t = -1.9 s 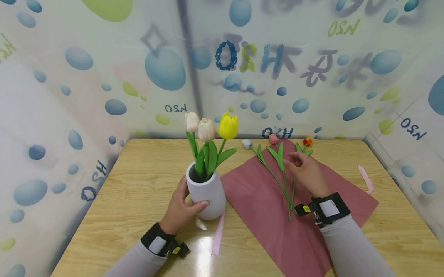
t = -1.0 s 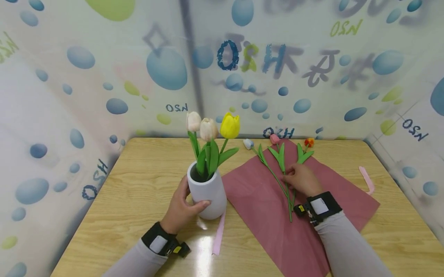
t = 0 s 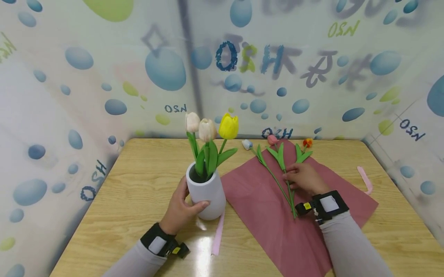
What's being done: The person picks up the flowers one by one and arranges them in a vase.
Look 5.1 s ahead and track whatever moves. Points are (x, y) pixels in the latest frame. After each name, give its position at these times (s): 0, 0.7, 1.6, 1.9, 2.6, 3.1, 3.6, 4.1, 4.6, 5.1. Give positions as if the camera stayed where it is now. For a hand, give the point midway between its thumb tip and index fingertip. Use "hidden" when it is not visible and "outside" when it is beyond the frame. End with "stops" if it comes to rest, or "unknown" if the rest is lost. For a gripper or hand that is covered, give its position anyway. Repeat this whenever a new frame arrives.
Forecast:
pink tulip: (282, 165) (288, 150) (295, 140) (292, 132) (275, 121) (257, 123) (236, 135) (225, 148) (224, 154) (222, 149)
right hand: (280, 174) (285, 160) (286, 148) (282, 141) (257, 138) (233, 148) (214, 160) (207, 163) (206, 170) (206, 174)

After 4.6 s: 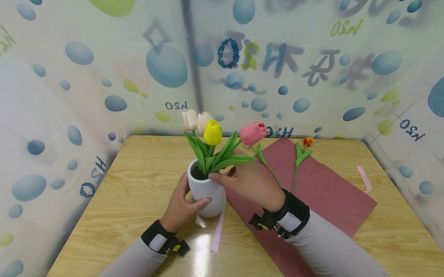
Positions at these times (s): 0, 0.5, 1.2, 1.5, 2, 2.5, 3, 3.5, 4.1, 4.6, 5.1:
pink tulip: (228, 152) (217, 136) stops
right hand: (207, 168) (207, 172) (213, 186) (215, 183) (215, 183) (211, 185) (213, 183) (215, 181) (221, 178) (261, 156) (265, 171)

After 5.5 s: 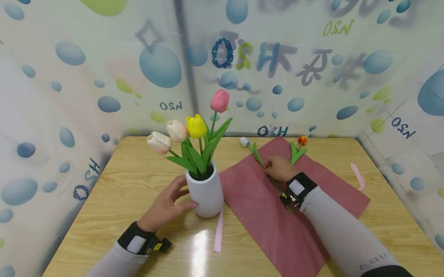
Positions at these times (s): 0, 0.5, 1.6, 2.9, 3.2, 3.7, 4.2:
pale blue tulip: (265, 167) (264, 159) (276, 133) (237, 130) (220, 135) (205, 143) (198, 155)
right hand: (263, 171) (259, 162) (267, 140) (220, 148) (206, 159) (199, 165) (195, 169)

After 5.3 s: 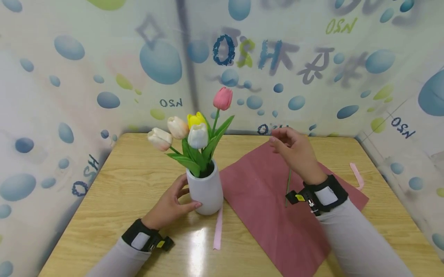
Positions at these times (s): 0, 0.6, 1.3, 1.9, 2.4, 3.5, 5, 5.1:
orange tulip: (290, 171) (292, 165) (293, 165) (296, 165) (295, 159) (288, 141) (246, 117) (236, 120)
right hand: (266, 137) (288, 163) (289, 173) (292, 171) (288, 162) (284, 138) (229, 137) (222, 144)

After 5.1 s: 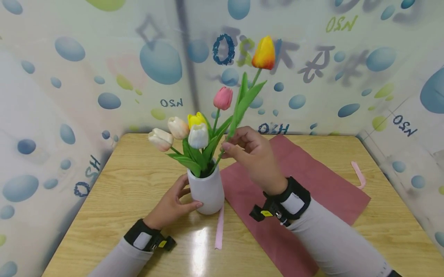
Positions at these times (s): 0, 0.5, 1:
orange tulip: (236, 120) (213, 131) (209, 140)
right hand: (222, 143) (208, 157) (205, 162)

